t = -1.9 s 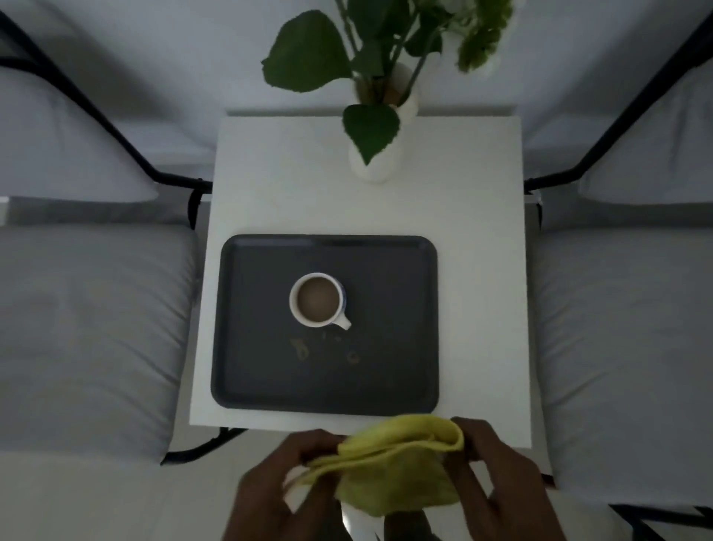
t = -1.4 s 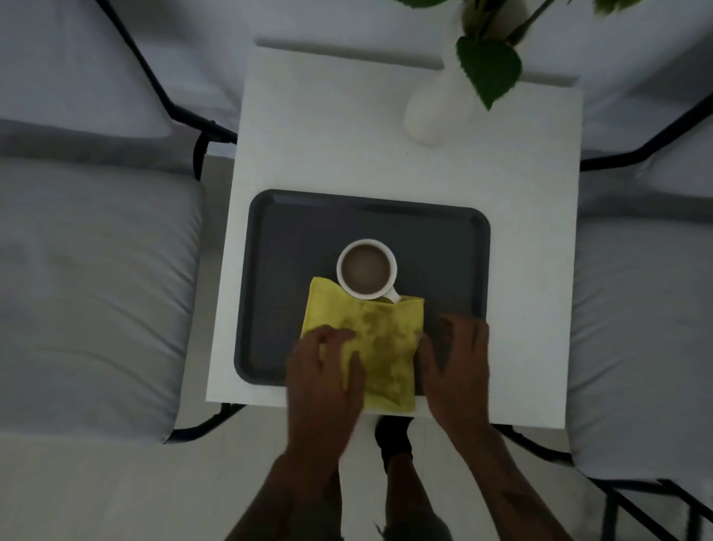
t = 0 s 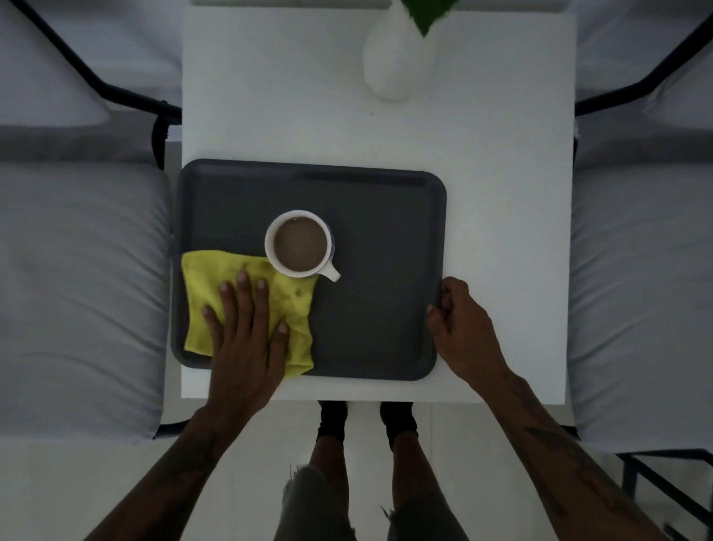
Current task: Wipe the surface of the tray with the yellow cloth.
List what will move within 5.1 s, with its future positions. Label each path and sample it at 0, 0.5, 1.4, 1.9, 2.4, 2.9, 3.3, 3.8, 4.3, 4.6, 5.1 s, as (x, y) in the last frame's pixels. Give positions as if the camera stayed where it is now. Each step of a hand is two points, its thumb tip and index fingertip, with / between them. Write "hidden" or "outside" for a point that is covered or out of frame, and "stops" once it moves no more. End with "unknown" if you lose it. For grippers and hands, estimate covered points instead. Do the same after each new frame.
yellow cloth: (250, 312) (385, 321) (260, 320) (290, 319) (281, 320) (288, 318) (288, 319) (288, 319) (289, 319) (286, 320) (297, 314)
dark gray tray: (310, 269) (311, 271) (331, 263) stops
blue and white coffee cup: (300, 243) (300, 243) (300, 243) (330, 238) (332, 251) (321, 310) (322, 308) (302, 222) (255, 195) (249, 193) (249, 193)
left hand: (285, 325)/(261, 286) (412, 338)/(395, 296) (302, 342)/(264, 291) (336, 336)/(292, 291) (304, 342)/(263, 290) (308, 348)/(262, 287) (308, 346)/(261, 286) (310, 346)/(260, 286) (310, 345)/(261, 286) (304, 337)/(262, 285) (325, 332)/(291, 274)
right hand: (430, 307)/(437, 294) (438, 306)/(435, 293) (425, 299)/(444, 279) (350, 269)/(347, 275) (359, 290)/(350, 298) (336, 345)/(332, 357) (346, 337)/(342, 350) (333, 245)/(327, 255) (291, 218)/(284, 228) (301, 226)/(309, 215) (445, 280)/(472, 243)

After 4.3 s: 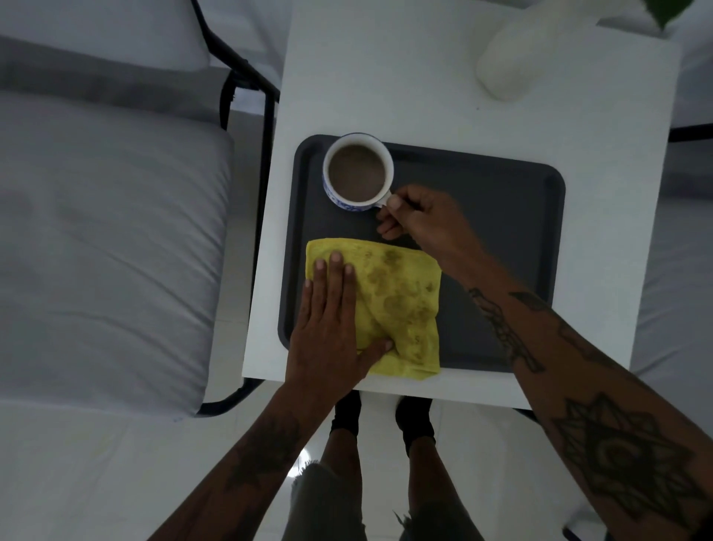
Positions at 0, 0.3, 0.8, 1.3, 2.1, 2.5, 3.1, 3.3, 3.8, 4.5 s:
yellow cloth: (373, 307) (368, 309) (354, 308) (434, 216) (416, 317) (322, 299) (410, 284) (376, 286) (314, 282) (377, 293)
left hand: (394, 336)/(344, 269) (392, 327)/(349, 268) (407, 324)/(377, 261) (514, 233)/(489, 179) (473, 339)/(467, 281) (392, 324)/(375, 265) (493, 322)/(465, 252) (451, 327)/(432, 254) (393, 327)/(365, 253) (389, 281)/(382, 274)
right hand: (394, 202)/(384, 212) (414, 212)/(418, 202) (534, 286)/(566, 253) (544, 288)/(559, 256) (538, 284)/(547, 254) (523, 284)/(541, 253) (525, 283)/(540, 254) (524, 283)/(541, 254) (527, 284)/(539, 253) (456, 285)/(450, 286)

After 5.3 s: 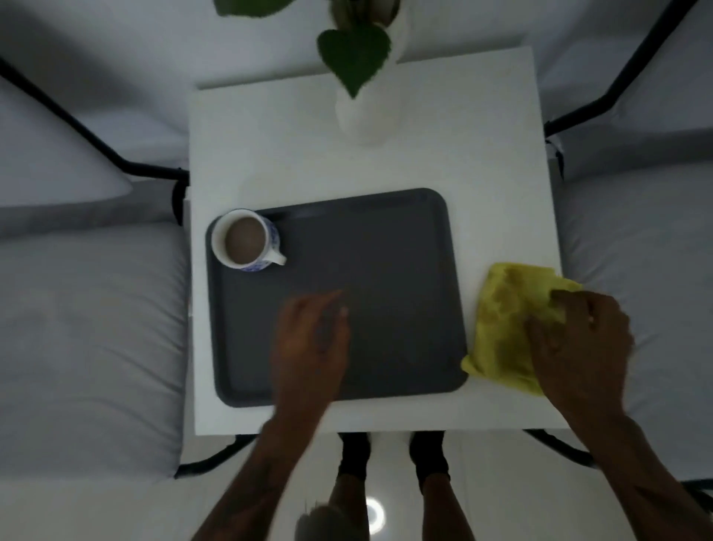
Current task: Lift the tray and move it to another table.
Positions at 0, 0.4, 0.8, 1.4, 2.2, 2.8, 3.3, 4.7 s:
dark gray tray: (336, 297) (336, 297) (336, 297) (336, 297) (325, 300) (170, 305) hidden hidden
blue and white coffee cup: (245, 240) (245, 240) (263, 251) (334, 292) hidden hidden hidden hidden
left hand: (322, 310)/(316, 292) (238, 282)/(219, 214) (262, 292)/(250, 232) (320, 330)/(309, 266) (257, 339)/(223, 283) outside unknown
right hand: (525, 316)/(545, 300) (264, 276)/(276, 216) (268, 284)/(282, 231) (337, 326)/(353, 271) (411, 304)/(427, 259) (392, 289)/(439, 162) unknown

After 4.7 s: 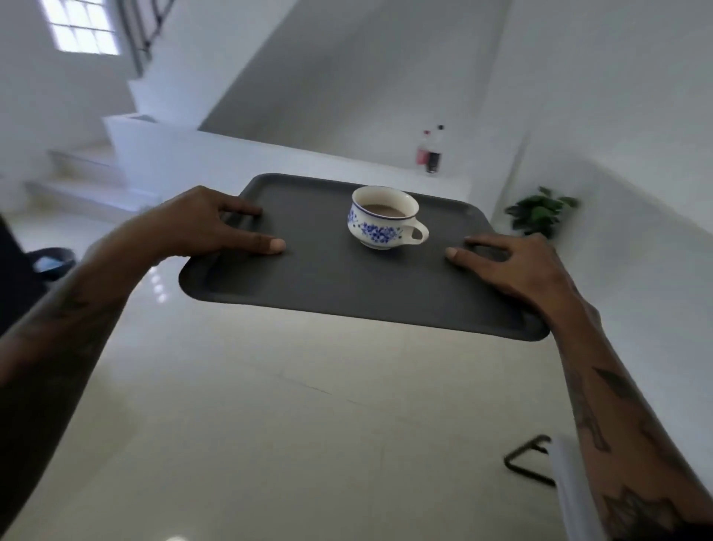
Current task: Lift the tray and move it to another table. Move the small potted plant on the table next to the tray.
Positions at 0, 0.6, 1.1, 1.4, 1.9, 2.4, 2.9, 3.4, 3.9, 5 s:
dark gray tray: (365, 254) (120, 182) outside outside outside outside outside outside stops
blue and white coffee cup: (383, 218) (383, 218) (383, 218) (383, 218) (383, 218) (383, 218) (383, 218) (383, 218) (383, 218) outside
left hand: (280, 242)/(269, 207) (31, 185)/outside outside outside outside outside outside outside outside outside
right hand: (450, 246)/(464, 235) (180, 156)/(191, 155) (21, 128)/(39, 131) outside outside outside outside outside outside outside

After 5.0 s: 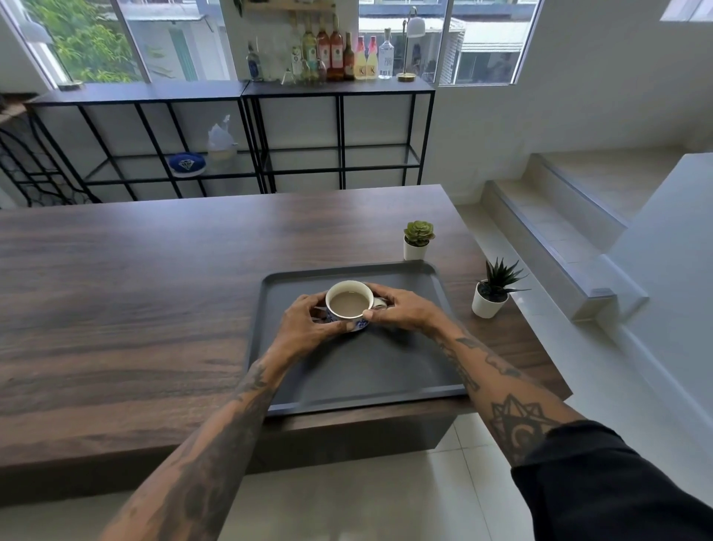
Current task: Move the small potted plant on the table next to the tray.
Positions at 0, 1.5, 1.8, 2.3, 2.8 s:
green rosette succulent in white pot: (417, 240) (168, 298) (110, 358) (115, 356) (115, 356)
spiky dark succulent in white pot: (492, 292) (271, 234) (188, 298) stops
left hand: (354, 331)/(337, 297) (191, 317)/(171, 304) (139, 369)/(113, 350) (161, 331)/(155, 312) (314, 314)/(307, 294)
right hand: (363, 317)/(361, 285) (249, 265)/(256, 243) (180, 326)/(193, 297) (312, 260)/(310, 244) (402, 305)/(406, 283)

